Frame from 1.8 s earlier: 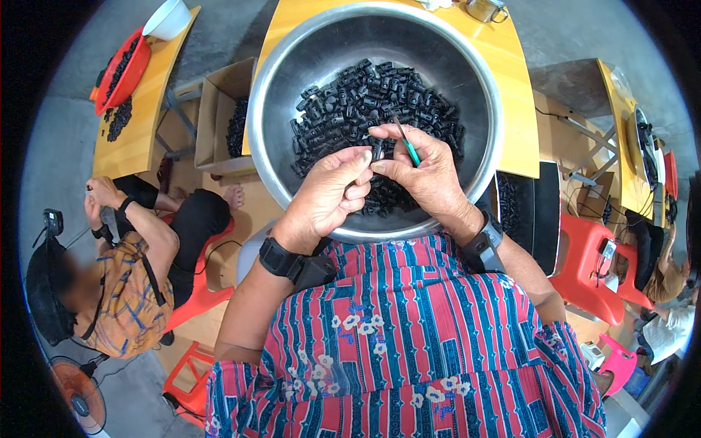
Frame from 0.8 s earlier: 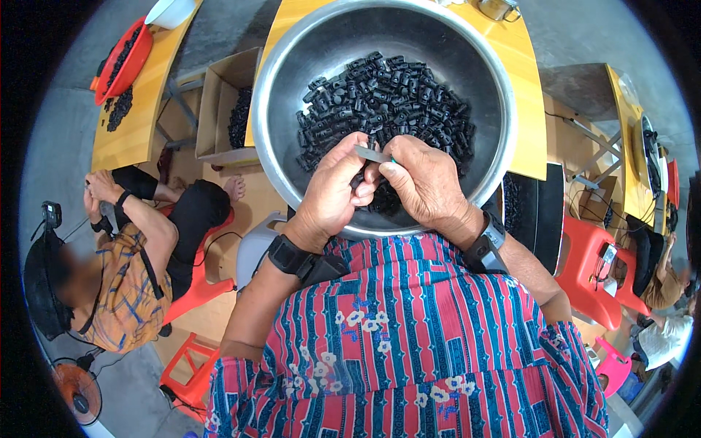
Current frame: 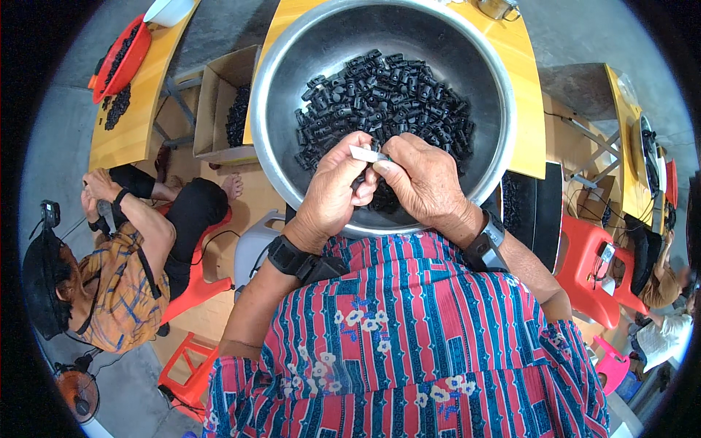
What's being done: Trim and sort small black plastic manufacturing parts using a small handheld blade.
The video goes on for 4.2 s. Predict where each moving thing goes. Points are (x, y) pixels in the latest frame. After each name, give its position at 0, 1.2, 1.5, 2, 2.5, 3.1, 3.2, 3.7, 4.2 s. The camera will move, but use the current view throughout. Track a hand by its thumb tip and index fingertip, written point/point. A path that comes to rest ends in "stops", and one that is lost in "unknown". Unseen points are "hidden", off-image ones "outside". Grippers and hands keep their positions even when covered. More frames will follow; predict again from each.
small knife with green handle: (371, 155) (372, 149) (368, 159) (368, 156) (384, 133) (370, 170) (371, 169) (368, 158) (368, 156)
small black plastic part: (373, 147) (370, 146) (371, 148) (372, 148) (368, 148) (361, 154) (361, 153) (369, 146) (371, 146)
left hand: (362, 149)/(371, 145) (360, 147)/(369, 148) (360, 149)/(367, 149) (360, 150)/(369, 148) (358, 143)/(372, 148) (348, 138)/(366, 142) (348, 140)/(365, 142) (357, 147)/(368, 149) (359, 148)/(368, 149)
right hand: (380, 166)/(390, 161) (382, 160)/(391, 166) (376, 167)/(389, 168) (378, 164)/(389, 167) (394, 147)/(394, 156) (373, 182)/(367, 138) (374, 182)/(368, 138) (376, 171)/(389, 164) (377, 167)/(393, 164)

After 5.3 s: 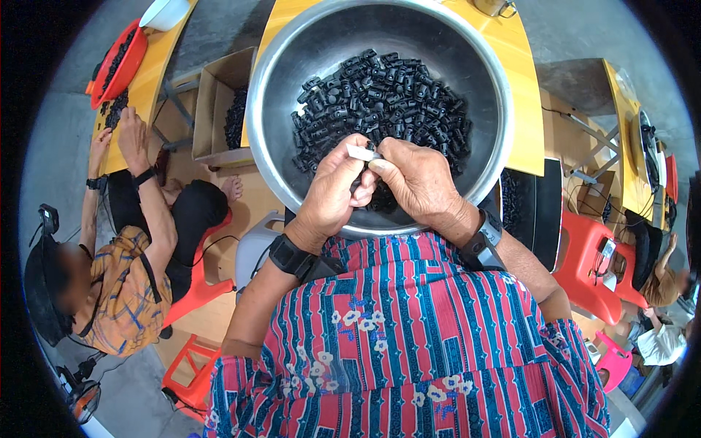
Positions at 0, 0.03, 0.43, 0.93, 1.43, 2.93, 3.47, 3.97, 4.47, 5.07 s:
small knife with green handle: (366, 154) (366, 154) (364, 155) (364, 155) (399, 144) (399, 143) (400, 130) (405, 134) (361, 128) (387, 120)
handful of black plastic parts: hidden hidden hidden hidden (352, 177) (352, 182) (437, 181) (511, 184) (568, 189) hidden
left hand: (357, 148)/(367, 155) (358, 148)/(368, 155) (357, 147)/(363, 153) (358, 148)/(366, 151) (351, 142)/(366, 147) (357, 143)/(378, 148) (367, 148)/(387, 147) (350, 103)/(362, 124) (588, 143)/(568, 159) (516, 98)/(523, 114)
right hand: (375, 163)/(387, 167) (376, 162)/(388, 167) (373, 162)/(387, 166) (374, 163)/(386, 167) (383, 158)/(383, 133) (374, 161)/(370, 131) (387, 153)/(368, 133) (382, 136)/(377, 108) (340, 122)/(335, 119) (422, 118)/(412, 102)

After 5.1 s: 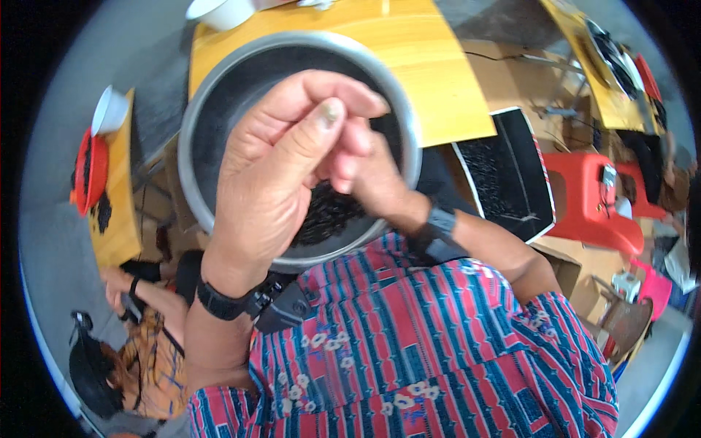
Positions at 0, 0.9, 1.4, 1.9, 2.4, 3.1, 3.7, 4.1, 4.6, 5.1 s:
small knife with green handle: (304, 152) (333, 124) (319, 152) (314, 170) (309, 188) (309, 186) (313, 161) (313, 160) (289, 187) (285, 200)
small black plastic part: hidden hidden (292, 180) (294, 189) (292, 193) (298, 193) (298, 186) (298, 185) (286, 191) (282, 189)
left hand: (331, 101)/(366, 104) (301, 193)/(300, 178) (285, 186)/(288, 169) (286, 190)/(280, 165) (281, 191)/(280, 168) (284, 189)/(286, 178) (288, 194)/(300, 176) (284, 187)/(298, 174) (273, 189)/(285, 183) (273, 192)/(282, 182)
right hand: (320, 142)/(308, 130) (322, 144)/(310, 141) (308, 177)/(299, 169) (303, 204)/(290, 177) (305, 204)/(288, 182) (298, 211)/(281, 182) (301, 206)/(289, 179) (301, 207)/(288, 178) (298, 195)/(307, 188) (294, 208)/(307, 195)

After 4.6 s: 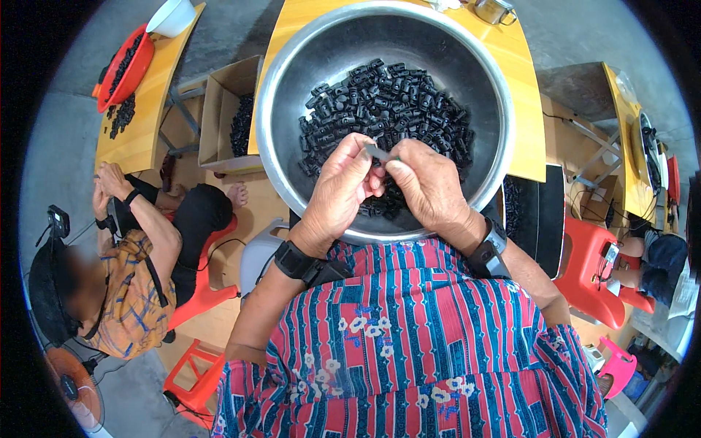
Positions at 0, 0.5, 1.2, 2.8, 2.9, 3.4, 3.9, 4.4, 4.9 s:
small knife with green handle: (381, 154) (372, 165) (374, 162) (399, 159) (390, 166) (401, 167) (433, 140) stops
small black plastic part: (375, 157) (373, 153) (376, 153) (372, 152) (366, 149) (352, 142) hidden hidden hidden
left hand: (364, 149)/(375, 149) (364, 152)/(373, 147) (367, 149)/(379, 151) (360, 144)/(377, 149) (358, 145)/(373, 148) (342, 137)/(354, 142) (358, 151)/(363, 150) (365, 187)/(370, 171) (377, 182)/(374, 170)
right hand: (392, 165)/(396, 162) (381, 176)/(394, 170) (381, 174)/(394, 170) (391, 168)/(381, 141) (391, 171)/(377, 143) (392, 176)/(377, 157) (410, 147)/(405, 133) stops

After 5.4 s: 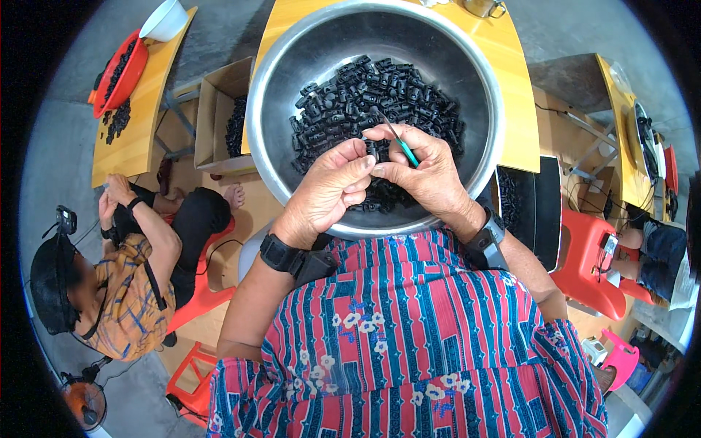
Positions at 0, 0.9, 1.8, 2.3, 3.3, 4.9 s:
small knife with green handle: (399, 140) (367, 154) (367, 153) (364, 152) (362, 151) (397, 139)
left hand: (367, 156)/(371, 149) (355, 140)/(363, 151) (357, 143)/(366, 147) (357, 143)/(363, 157) (358, 146)/(368, 148) (361, 140)/(371, 146)
right hand: (375, 170)/(370, 134) (376, 165)/(388, 159) (374, 162)/(385, 159) (372, 163)/(386, 161) (374, 160)/(387, 161) (372, 164)/(372, 128)

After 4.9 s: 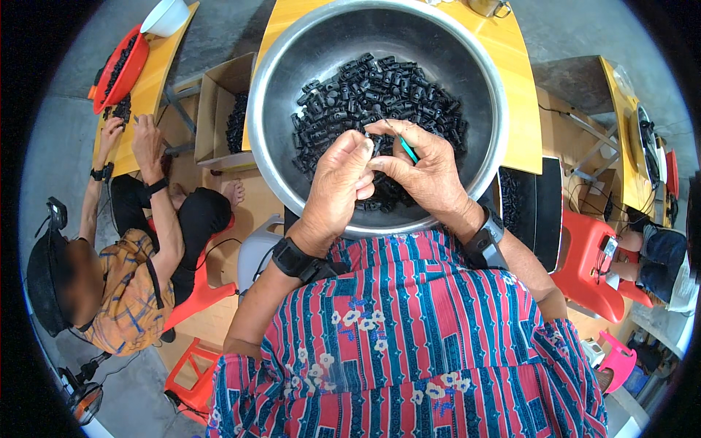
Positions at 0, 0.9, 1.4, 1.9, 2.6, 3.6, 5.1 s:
small knife with green handle: (400, 138) (404, 125) (405, 130) (421, 120) (420, 121) (397, 142) (401, 130)
small black plastic part: (367, 140) (379, 147) (376, 154) hidden hidden hidden hidden
left hand: (364, 139)/(373, 145) (372, 143)/(382, 151) (365, 138)/(378, 153) (371, 165)/(374, 173) (363, 151)/(369, 150) (365, 143)/(383, 148) (370, 148)/(382, 148)
right hand: (374, 164)/(375, 127) (388, 147)/(375, 141) (386, 152)/(373, 142) (402, 138)/(394, 123) (401, 138)/(393, 126) (377, 164)/(370, 135) (384, 151)/(373, 142)

